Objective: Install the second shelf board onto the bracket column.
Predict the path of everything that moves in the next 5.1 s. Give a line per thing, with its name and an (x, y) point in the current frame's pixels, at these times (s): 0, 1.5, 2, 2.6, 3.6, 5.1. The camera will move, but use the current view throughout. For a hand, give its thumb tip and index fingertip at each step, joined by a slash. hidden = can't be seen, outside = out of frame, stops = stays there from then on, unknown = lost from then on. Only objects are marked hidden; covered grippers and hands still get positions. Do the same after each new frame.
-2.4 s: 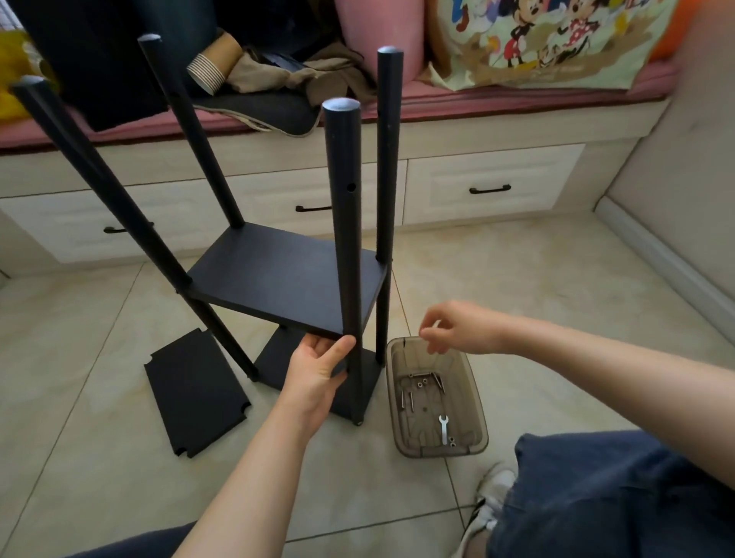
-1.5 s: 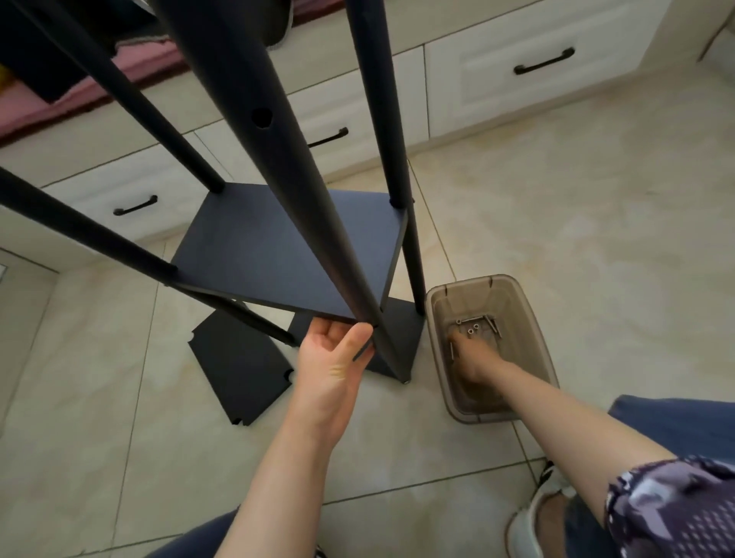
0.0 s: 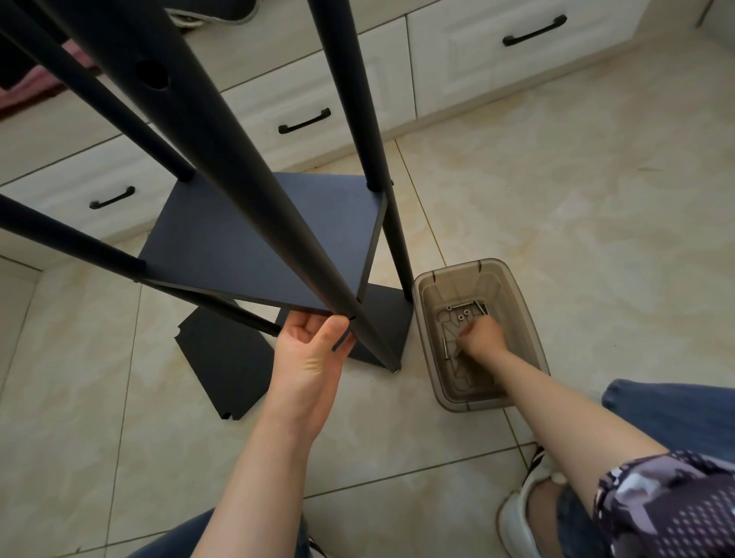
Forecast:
black metal shelf rack: (273, 239) (256, 243) (250, 248) (247, 249) (238, 253) (229, 256)
long silver bolt: hidden (420, 327) (367, 349) (360, 333) (349, 330) (341, 340)
left hand: (347, 317)/(335, 290) (346, 315)/(337, 287) (345, 318)/(335, 285) (347, 317)/(339, 288) (340, 311)/(339, 290) (322, 292)/(327, 284)
right hand: (465, 336)/(463, 343) (426, 337)/(424, 339) (367, 361)/(380, 363) (364, 345)/(373, 349) (347, 335)/(358, 336) (341, 337)/(348, 299)

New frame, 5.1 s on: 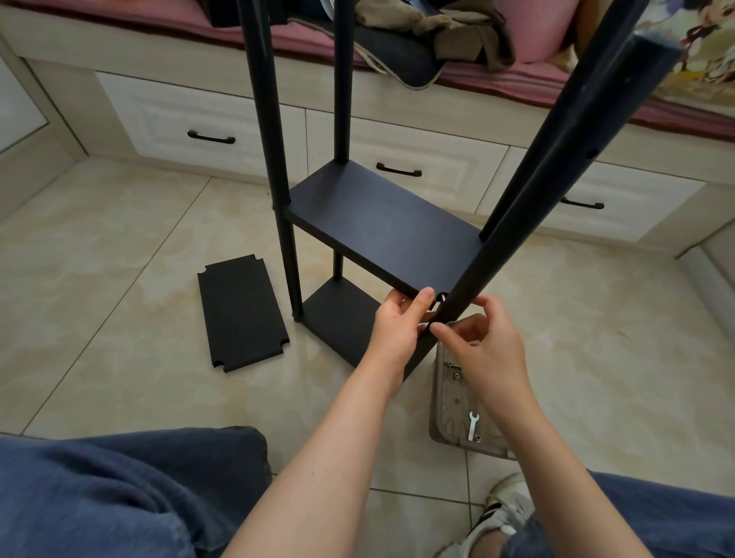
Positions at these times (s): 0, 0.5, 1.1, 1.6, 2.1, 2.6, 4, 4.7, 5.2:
right hand: (434, 322)/(455, 298) (447, 323)/(445, 293) (448, 316)/(444, 285) (449, 315)/(445, 285) (444, 319)/(438, 292) (445, 316)/(441, 285) (440, 316)/(446, 280) stops

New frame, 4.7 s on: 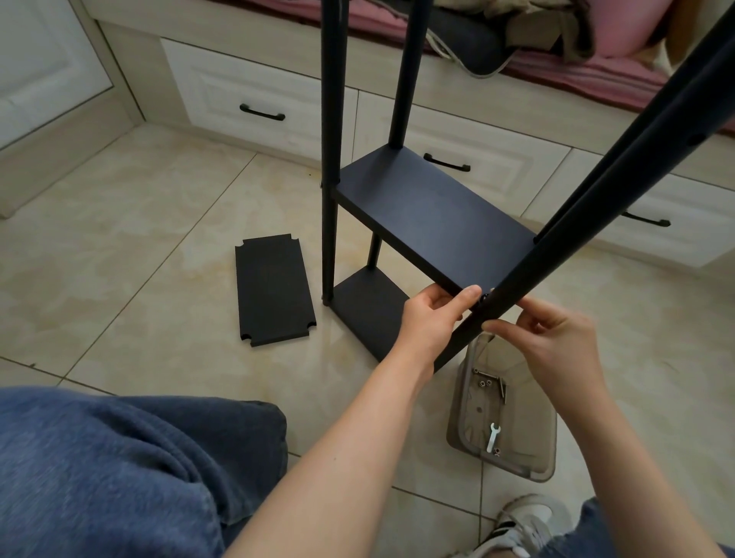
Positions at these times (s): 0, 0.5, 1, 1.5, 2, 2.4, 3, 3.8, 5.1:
left hand: (477, 286)/(475, 290) (480, 291)/(477, 286) (475, 287)/(474, 286) (476, 286)/(474, 283) (472, 288)/(474, 287) (473, 283)/(474, 281) (475, 288)/(473, 285) (470, 291)/(432, 256) (482, 321)/(477, 278)
right hand: (482, 321)/(498, 283) (481, 325)/(492, 286) (484, 322)/(495, 285) (479, 325)/(486, 289) (481, 326)/(488, 290) (475, 323)/(478, 301) (481, 322)/(493, 285) (476, 316)/(498, 263) (495, 276)/(484, 276)

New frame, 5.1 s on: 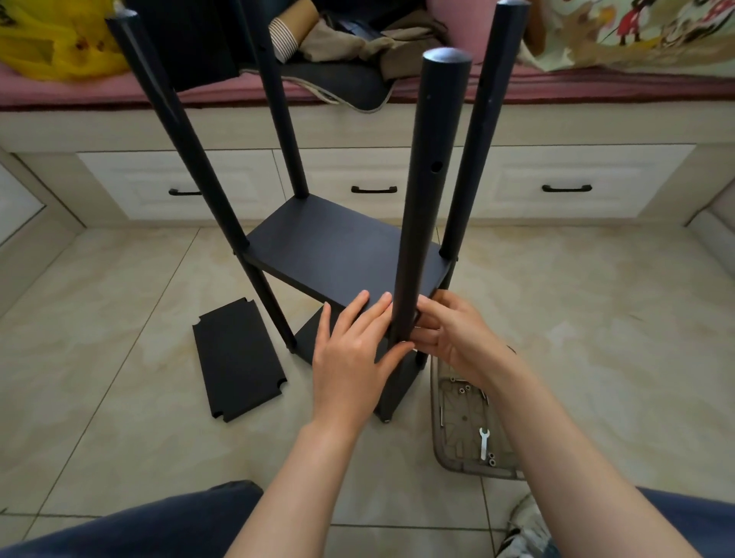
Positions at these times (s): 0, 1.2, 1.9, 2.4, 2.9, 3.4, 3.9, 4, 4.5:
black metal shelf rack: (342, 255) (375, 265) (385, 262) (381, 263) (383, 263) (376, 262) (372, 256) (361, 254) (317, 213)
left hand: (407, 343)/(394, 304) (408, 341)/(394, 321) (415, 340)/(402, 314) (413, 339)/(400, 316) (413, 338)/(403, 318) (413, 339)/(401, 321) (426, 339)/(413, 299) (424, 335)/(417, 281) (378, 256)/(368, 203)
right hand: (412, 296)/(407, 297) (467, 396)/(466, 389) (470, 394)/(464, 395) (477, 402)/(471, 386) (477, 404)/(474, 398) (474, 385)/(468, 388) (428, 325)/(411, 335) (417, 325)/(401, 339) (391, 261)/(375, 277)

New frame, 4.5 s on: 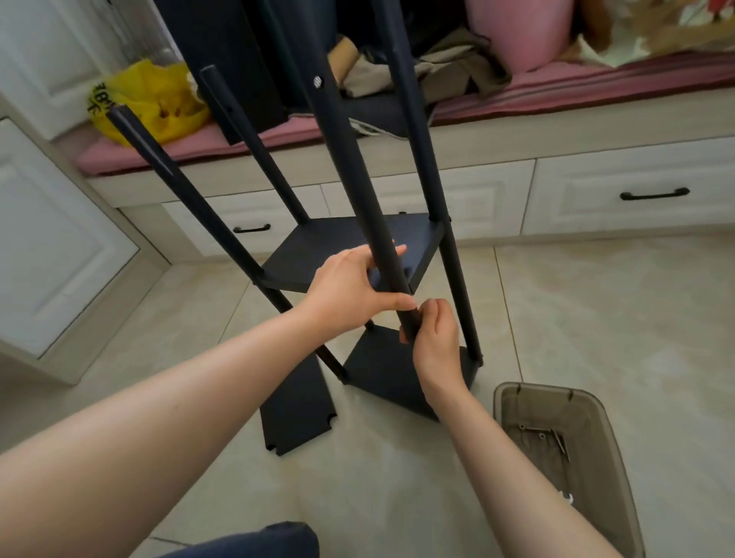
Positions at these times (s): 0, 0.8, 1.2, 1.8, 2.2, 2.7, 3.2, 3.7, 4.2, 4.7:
black metal shelf rack: (350, 255) (248, 338) (233, 369) (244, 381) (241, 377) (246, 381) (246, 386) (252, 420) (251, 431) (251, 431)
long silver bolt: hidden hidden hidden hidden hidden (251, 415) (251, 420) (256, 491) stops
left hand: (414, 299)/(402, 242) (252, 326)/(244, 304) (235, 389)/(233, 368) (243, 411)/(250, 405) (244, 403)/(198, 447) (251, 414)/(266, 354) (255, 424)/(265, 374) (263, 494)/(268, 427) (264, 488)/(265, 399) (264, 486)/(267, 398)
right hand: (432, 301)/(416, 318) (297, 289)/(302, 308) (278, 331)/(287, 350) (286, 356)/(296, 368) (280, 359)/(294, 370) (280, 362)/(297, 377) (269, 398)/(277, 407) (269, 449)/(259, 452) (263, 463)/(261, 466) (262, 463)/(261, 467)

